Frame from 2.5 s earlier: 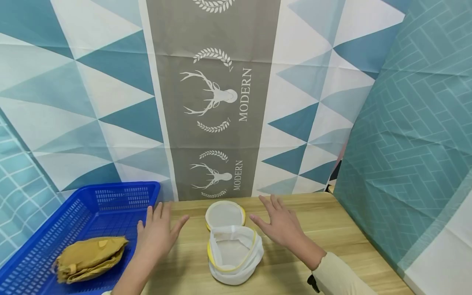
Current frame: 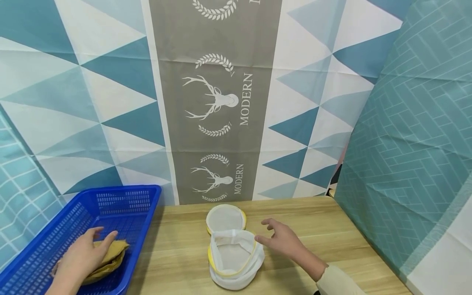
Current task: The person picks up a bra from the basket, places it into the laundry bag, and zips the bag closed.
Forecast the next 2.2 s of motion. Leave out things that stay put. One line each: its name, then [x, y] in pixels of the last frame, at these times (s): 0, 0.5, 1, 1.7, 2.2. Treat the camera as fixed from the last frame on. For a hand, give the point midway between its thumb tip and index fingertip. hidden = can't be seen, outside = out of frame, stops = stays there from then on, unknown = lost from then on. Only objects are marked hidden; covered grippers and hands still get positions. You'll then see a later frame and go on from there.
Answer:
left hand: [102, 234] [93, 237] [88, 242] [71, 252] [63, 256]
right hand: [254, 233] [252, 238] [250, 242] stops

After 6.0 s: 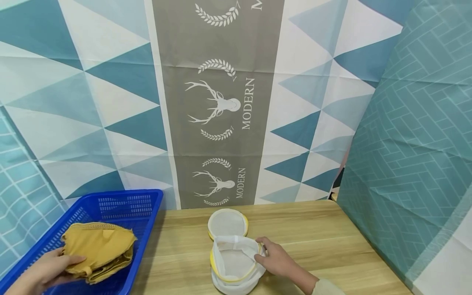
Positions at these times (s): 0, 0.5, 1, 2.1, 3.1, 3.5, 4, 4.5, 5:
mustard yellow bra: hidden hidden [108, 232] [136, 229] [158, 228] [169, 230] [178, 230] [185, 229] [193, 229]

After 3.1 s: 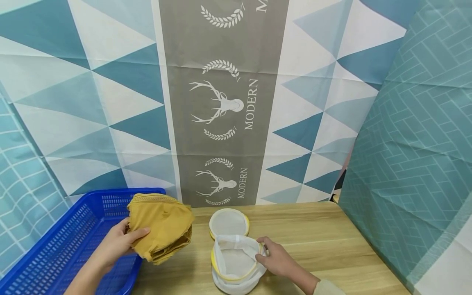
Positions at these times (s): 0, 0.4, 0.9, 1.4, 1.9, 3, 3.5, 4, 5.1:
mustard yellow bra: [161, 226] [172, 228] [180, 228] [187, 227] [195, 227] [219, 230] [225, 232] [231, 234] [237, 237]
white mesh laundry bag with yellow trim: [237, 260] [237, 260] [237, 260] [237, 260] [238, 261] [238, 266] [238, 269] [239, 271] [237, 273]
left hand: [139, 226] [150, 226] [158, 226] [165, 225] [174, 224] [200, 227] [207, 227] [213, 229] [219, 230]

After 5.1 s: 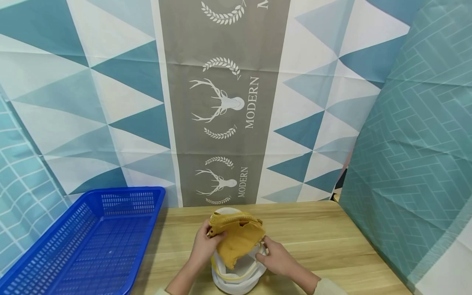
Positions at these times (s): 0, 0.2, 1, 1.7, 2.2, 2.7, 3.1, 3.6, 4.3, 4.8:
mustard yellow bra: [237, 237] [237, 239] [237, 248] [235, 247] [235, 247] [236, 248] [236, 249] [236, 249] [235, 247] [231, 246]
left hand: [220, 229] [220, 231] [219, 240] [216, 240] [215, 239] [215, 243] [214, 247] [214, 250] [214, 242] [206, 237]

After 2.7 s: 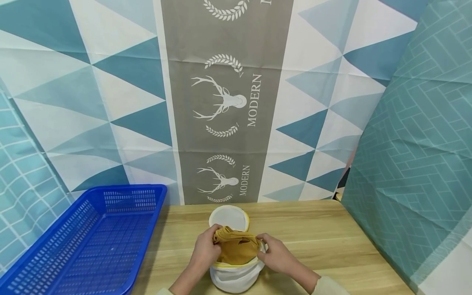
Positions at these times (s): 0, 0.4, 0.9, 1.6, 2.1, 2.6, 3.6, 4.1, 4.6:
left hand: [216, 241] [215, 245] [216, 248] [216, 240] [207, 235] [202, 234] [210, 238] [212, 237] [212, 232]

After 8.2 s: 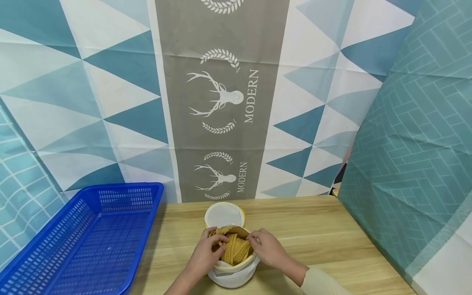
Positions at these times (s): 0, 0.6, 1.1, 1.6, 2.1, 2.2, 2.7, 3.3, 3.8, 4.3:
left hand: [223, 249] [224, 249] [225, 247] [221, 250] [221, 250] [220, 249] [220, 246] [216, 239] [219, 246] [220, 246]
right hand: [243, 243] [242, 250] [243, 256] [240, 258] [239, 255] [237, 253] [229, 249] [232, 250] [234, 234] [232, 238]

